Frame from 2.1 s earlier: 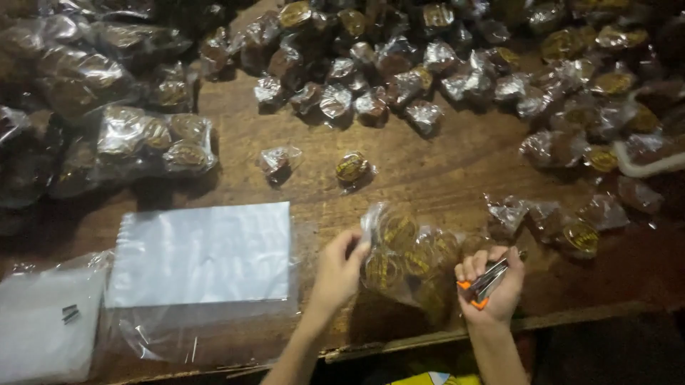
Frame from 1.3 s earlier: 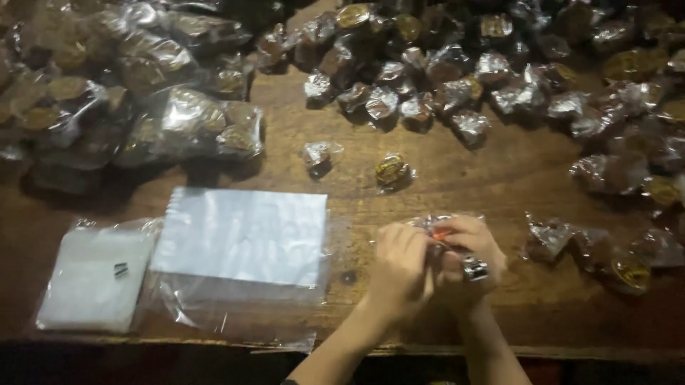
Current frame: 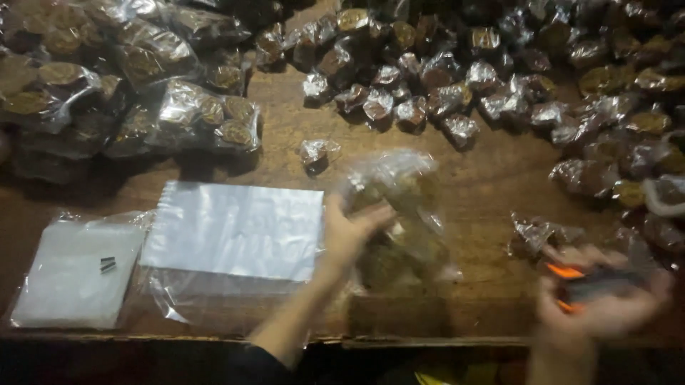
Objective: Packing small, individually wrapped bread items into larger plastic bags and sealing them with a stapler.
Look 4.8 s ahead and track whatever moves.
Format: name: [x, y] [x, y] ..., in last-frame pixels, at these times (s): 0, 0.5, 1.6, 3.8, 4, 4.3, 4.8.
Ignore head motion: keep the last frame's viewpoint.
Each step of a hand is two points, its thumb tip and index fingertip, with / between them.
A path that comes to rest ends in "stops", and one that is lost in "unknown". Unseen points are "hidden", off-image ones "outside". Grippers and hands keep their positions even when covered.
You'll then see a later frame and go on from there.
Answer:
black and orange stapler: [594, 287] [631, 324] [530, 297] stops
clear plastic bag: hidden hidden [342, 248] [336, 236] [337, 235] stops
left hand: [396, 215]/[345, 179] [288, 169]/[283, 155] [351, 264]/[335, 274] [356, 252]/[347, 261] stops
right hand: [660, 276]/[615, 269] outside/[641, 323] [627, 239]/[635, 234] unknown

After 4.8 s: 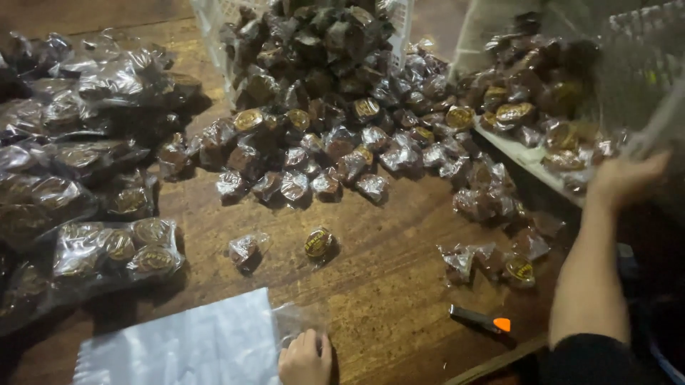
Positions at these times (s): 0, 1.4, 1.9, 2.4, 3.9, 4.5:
white plastic basket: [583, 91] hidden hidden outside hidden hidden
wrapped brown bread: [458, 263] [458, 263] [458, 263] [458, 263] [458, 263] [386, 291]

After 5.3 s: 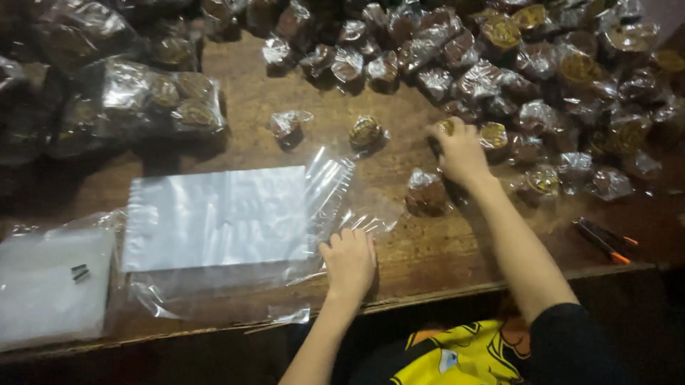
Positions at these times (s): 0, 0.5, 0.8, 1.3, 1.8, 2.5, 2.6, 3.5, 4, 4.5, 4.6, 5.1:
clear plastic bag: [342, 203] [343, 203] [341, 200] [335, 170] [361, 169] [357, 177] [359, 180] [379, 194] [376, 191] [382, 188] [381, 194] [393, 172]
wrapped bread with yellow label: [446, 130] [423, 181] [422, 188] [458, 171] [454, 190] [442, 238] [447, 239] [398, 209] [391, 198] [404, 191] [398, 203] [404, 174]
left hand: [370, 241]/[359, 244] [372, 239]/[360, 240] [370, 237]/[361, 240] [347, 207]/[353, 200] [391, 207]/[392, 205] [393, 225]/[391, 224] [394, 228]/[393, 224] [412, 248]/[429, 221] [428, 257]/[446, 229] [379, 210]/[358, 209] [375, 189]/[361, 190] [306, 172]/[296, 167]
right hand: [441, 154]/[431, 131] [418, 200]/[409, 185] [417, 204]/[414, 170] [460, 192]/[459, 164] [435, 206]/[436, 185] [458, 243]/[408, 229] [459, 238]/[408, 224] [413, 209]/[402, 183] [389, 188]/[392, 169] [406, 196]/[406, 177] [400, 212]/[398, 188] [408, 184]/[417, 159]

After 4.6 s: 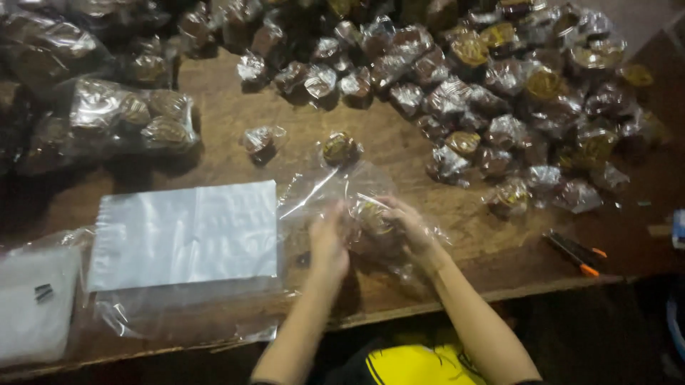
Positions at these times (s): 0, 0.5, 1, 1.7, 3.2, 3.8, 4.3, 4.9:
clear plastic bag: [353, 209] [365, 187] [360, 186] [366, 199] [362, 182] [359, 184] [348, 181] [350, 176]
wrapped bread with yellow label: [372, 217] [380, 187] [356, 190] [358, 198] [362, 191] hidden hidden hidden
wrapped bread with yellow label: [462, 143] [462, 143] [462, 143] [454, 151] [424, 250] [412, 219] [394, 206] hidden
left hand: [346, 205]/[334, 205] [279, 188]/[269, 182] [355, 207]/[335, 180] [369, 223]/[368, 194] [418, 224]/[420, 208] [431, 230]/[410, 183] [413, 210]/[402, 165] [405, 201]/[385, 160]
right hand: [374, 227]/[372, 203] [379, 199]/[389, 174] [362, 208]/[365, 180] [444, 159]/[465, 141] [427, 262]/[411, 242] [410, 213]/[428, 199] [390, 219]/[393, 217] [378, 194]/[381, 190]

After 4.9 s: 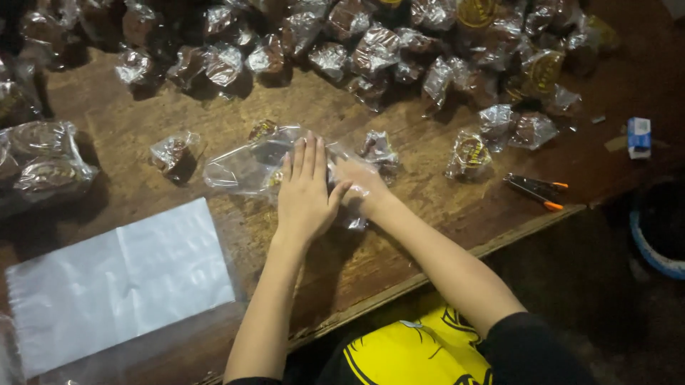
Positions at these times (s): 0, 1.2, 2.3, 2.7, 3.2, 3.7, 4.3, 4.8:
clear plastic bag: [289, 171] [305, 172] [299, 177] [297, 178] [347, 214] [363, 211] [353, 200] [364, 203]
wrapped bread with yellow label: hidden hidden [287, 183] [287, 183] [294, 184] [301, 184] hidden hidden
wrapped bread with yellow label: [541, 73] [551, 58] [432, 169] [377, 197] [320, 183] [340, 214] [335, 215] [331, 215]
left hand: [355, 185]/[323, 144] [350, 183]/[323, 142] [352, 205]/[355, 193] [361, 221]/[364, 200] [395, 289]/[409, 246] [288, 171]/[277, 159] [346, 184]/[333, 149] [299, 149]/[297, 124]
right hand: [326, 182]/[329, 176] [529, 87]/[540, 58] [425, 187]/[416, 155] [366, 198]/[368, 182] [340, 218]/[352, 177] [347, 214]/[346, 197] [329, 200]/[331, 180] [338, 202]/[319, 166]

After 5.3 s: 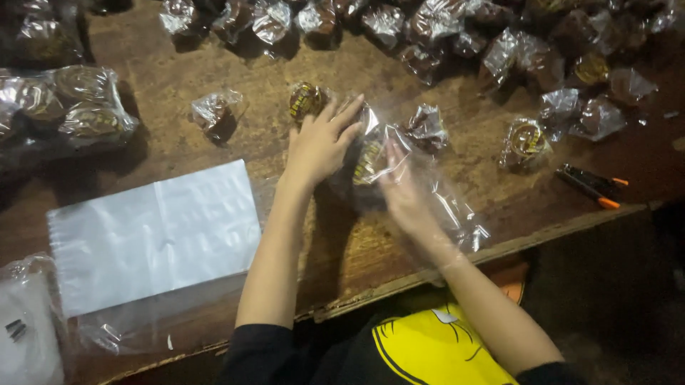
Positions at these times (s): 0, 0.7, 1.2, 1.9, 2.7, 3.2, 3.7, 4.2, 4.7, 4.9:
clear plastic bag: [407, 192] [378, 185] [374, 185] [371, 184] [366, 176] [366, 178] [365, 175] [357, 182] [351, 180] [363, 182]
wrapped bread with yellow label: [370, 164] hidden hidden hidden [340, 150] stops
wrapped bread with yellow label: [590, 70] [590, 70] [590, 70] [621, 64] [456, 159] [468, 290] [361, 201] [351, 201] hidden hidden
left hand: [361, 125]/[363, 99] [379, 139]/[366, 97] [396, 125]/[346, 82] [398, 117]/[350, 73] [439, 268]/[453, 264] [401, 249]/[412, 229] [430, 276]/[444, 255] [402, 283]/[385, 235] [405, 229]/[362, 169] [404, 234]/[367, 170]
right hand: [378, 173]/[385, 139] [371, 180]/[374, 182] [506, 170]/[500, 167] [616, 58]/[619, 36] [453, 168]/[450, 149] [468, 263]/[439, 258] [377, 203]/[379, 191] [369, 219]/[376, 204] [375, 260]/[369, 232] [397, 281]/[382, 255]

